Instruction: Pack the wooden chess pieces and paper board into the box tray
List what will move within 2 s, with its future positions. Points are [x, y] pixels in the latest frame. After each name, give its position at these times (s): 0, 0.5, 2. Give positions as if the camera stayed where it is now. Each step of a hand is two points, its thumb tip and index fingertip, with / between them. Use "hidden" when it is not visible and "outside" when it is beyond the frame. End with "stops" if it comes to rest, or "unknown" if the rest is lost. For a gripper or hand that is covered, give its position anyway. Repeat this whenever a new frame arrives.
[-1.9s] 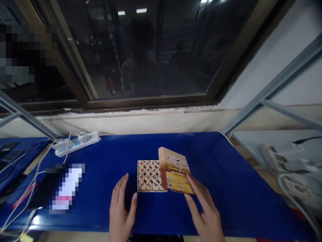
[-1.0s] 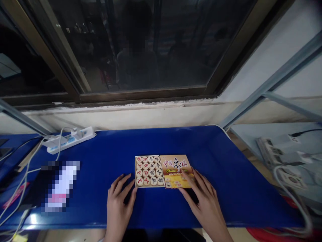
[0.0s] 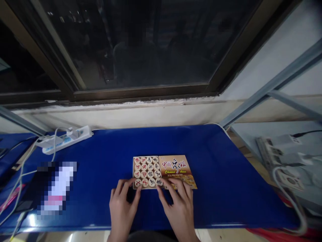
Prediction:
round wooden chess piece, red character: [138, 182] [133, 190] [147, 195]
round wooden chess piece, black character: [159, 182] [161, 189] [154, 196]
round wooden chess piece, red character: [145, 182] [145, 182] [131, 195]
round wooden chess piece, black character: [152, 182] [152, 182] [163, 195]
left hand: [138, 187]/[135, 182] [134, 195]/[132, 188] [130, 201]/[129, 193]
right hand: [160, 188]/[160, 180] [163, 195]/[161, 187] [165, 198]/[163, 191]

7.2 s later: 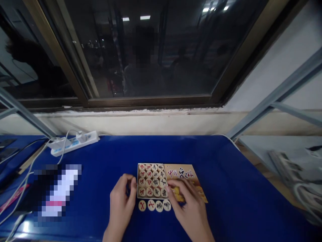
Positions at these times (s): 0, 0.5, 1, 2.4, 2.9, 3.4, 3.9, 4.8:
round wooden chess piece, red character: [142, 182] [142, 181] [133, 206] [135, 204] stops
round wooden chess piece, black character: [163, 182] [164, 183] [178, 212] [175, 206] stops
round wooden chess piece, red character: [149, 182] [149, 182] [149, 182] [149, 182] [148, 183] [146, 181] [150, 219] [152, 215]
round wooden chess piece, black character: [156, 182] [156, 182] [156, 182] [156, 182] [156, 182] [159, 184] [160, 222] [161, 217]
left hand: [134, 180]/[134, 185] [144, 183]/[139, 180] [133, 211]/[130, 204] [132, 205]/[128, 191] [145, 183]/[143, 179] [145, 182]/[142, 180] [147, 226]/[149, 212] [142, 174]/[141, 171]
right hand: [171, 189]/[169, 188] [164, 185]/[166, 182] [182, 218]/[181, 212] [190, 205]/[188, 203] [175, 194]/[173, 184] [164, 186]/[160, 180] [166, 231]/[161, 229] [163, 177]/[161, 174]

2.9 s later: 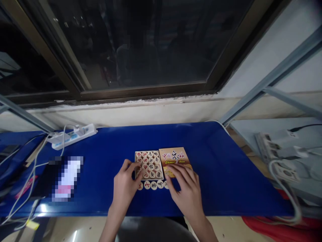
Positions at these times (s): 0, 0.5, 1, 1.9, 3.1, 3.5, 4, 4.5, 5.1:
round wooden chess piece, red character: [144, 168] [142, 166] [145, 196] [147, 193] stops
round wooden chess piece, black character: [151, 167] [153, 168] [154, 197] [155, 194] stops
round wooden chess piece, red character: [139, 161] [139, 161] [139, 161] [138, 160] [141, 192] stops
round wooden chess piece, black character: [157, 160] [157, 160] [157, 160] [156, 159] [161, 192] stops
round wooden chess piece, red character: [145, 161] [145, 161] [145, 161] [145, 161] [145, 161] [145, 161] [143, 163] [130, 191] [133, 193]
round wooden chess piece, black character: [151, 160] [151, 160] [151, 160] [151, 160] [151, 160] [151, 160] [153, 165] [170, 196] [168, 191]
left hand: [141, 168]/[139, 165] [140, 167]/[138, 165] [144, 201]/[145, 190] [138, 161]/[137, 159] [135, 199]/[136, 189] [131, 186]/[132, 179] [141, 166]/[141, 161] [129, 197]/[128, 188] [131, 200]/[131, 191]
right hand: [166, 175]/[165, 167] [157, 170]/[154, 165] [158, 203]/[154, 202] [157, 162]/[155, 160] [164, 200]/[160, 193] [166, 188]/[163, 182] [155, 167]/[154, 163] [171, 202]/[170, 193] [172, 201]/[172, 198]

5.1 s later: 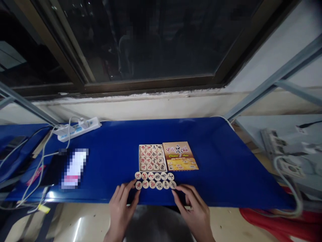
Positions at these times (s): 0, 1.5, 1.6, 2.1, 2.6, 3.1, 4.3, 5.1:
round wooden chess piece, red character: [148, 148] [151, 177] [153, 193] stops
round wooden chess piece, black character: [154, 148] [163, 163] [165, 182] [161, 194] stops
round wooden chess piece, black character: [159, 147] [159, 147] [159, 147] [159, 147] [159, 147] [159, 147] [158, 149] [176, 171]
left hand: [136, 191]/[136, 182] [149, 180]/[149, 180] [151, 197]/[153, 197] [151, 199]/[155, 195] [136, 176]/[138, 172] [142, 173]/[140, 166] [149, 149]/[147, 147] [144, 156]/[142, 153]
right hand: [177, 193]/[176, 190] [167, 167]/[164, 163] [170, 186]/[166, 183] [167, 200]/[160, 195] [186, 177]/[182, 168] [180, 175]/[178, 165] [156, 150]/[155, 146] [177, 177]/[178, 172]

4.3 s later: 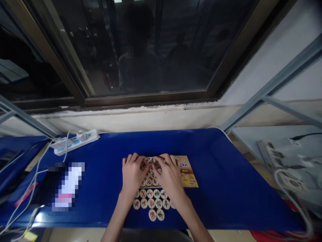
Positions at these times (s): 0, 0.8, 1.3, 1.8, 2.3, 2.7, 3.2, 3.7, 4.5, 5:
round wooden chess piece, red character: [144, 162] [142, 168] [139, 218] [145, 215] stops
round wooden chess piece, black character: [156, 163] [175, 188] [171, 219] [169, 216] stops
round wooden chess piece, red character: hidden hidden [147, 170] [147, 170] [147, 170] [146, 171] [147, 179] [148, 180] [151, 195] [150, 194]
round wooden chess piece, black character: hidden hidden [154, 169] [154, 169] [153, 170] [153, 170] [154, 175] [156, 180] [159, 196] [158, 194]
left hand: [148, 163]/[146, 161] [142, 172]/[140, 169] [138, 225]/[137, 217] [137, 221]/[138, 213] [145, 168]/[145, 167] [144, 169]/[146, 168] [145, 183]/[146, 174] [148, 185]/[148, 177] [150, 201]/[150, 191] [136, 172]/[134, 163]
right hand: [155, 164]/[154, 160] [177, 195]/[178, 190] [172, 226]/[171, 222] [181, 224]/[176, 215] [156, 166]/[156, 168] [155, 168]/[156, 171] [156, 178]/[155, 172] [159, 185]/[156, 176] [161, 201]/[158, 190] [171, 178]/[168, 173]

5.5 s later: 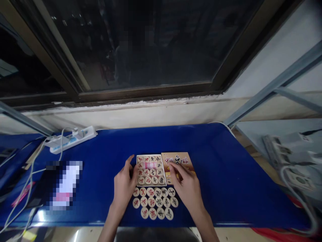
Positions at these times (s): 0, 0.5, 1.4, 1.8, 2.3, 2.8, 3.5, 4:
round wooden chess piece, red character: [146, 159] [146, 160] [142, 192] stops
round wooden chess piece, black character: [152, 159] [153, 160] [165, 194] stops
round wooden chess piece, red character: [140, 159] [140, 159] [140, 159] [140, 159] [142, 161] [144, 162] [148, 167] [133, 190]
round wooden chess piece, black character: [158, 159] [158, 159] [158, 159] [158, 159] [158, 159] [156, 161] [157, 171] [174, 191]
left hand: [136, 166]/[133, 157] [145, 162]/[145, 158] [142, 199]/[139, 190] [140, 198]/[139, 189] [139, 165]/[138, 160] [144, 162]/[143, 161] [147, 172]/[146, 167] [132, 196]/[131, 190]
right hand: [172, 169]/[168, 164] [153, 161]/[151, 159] [168, 200]/[164, 190] [171, 199]/[167, 190] [162, 166]/[158, 162] [156, 162]/[155, 159] [159, 175]/[157, 169] [176, 197]/[176, 190]

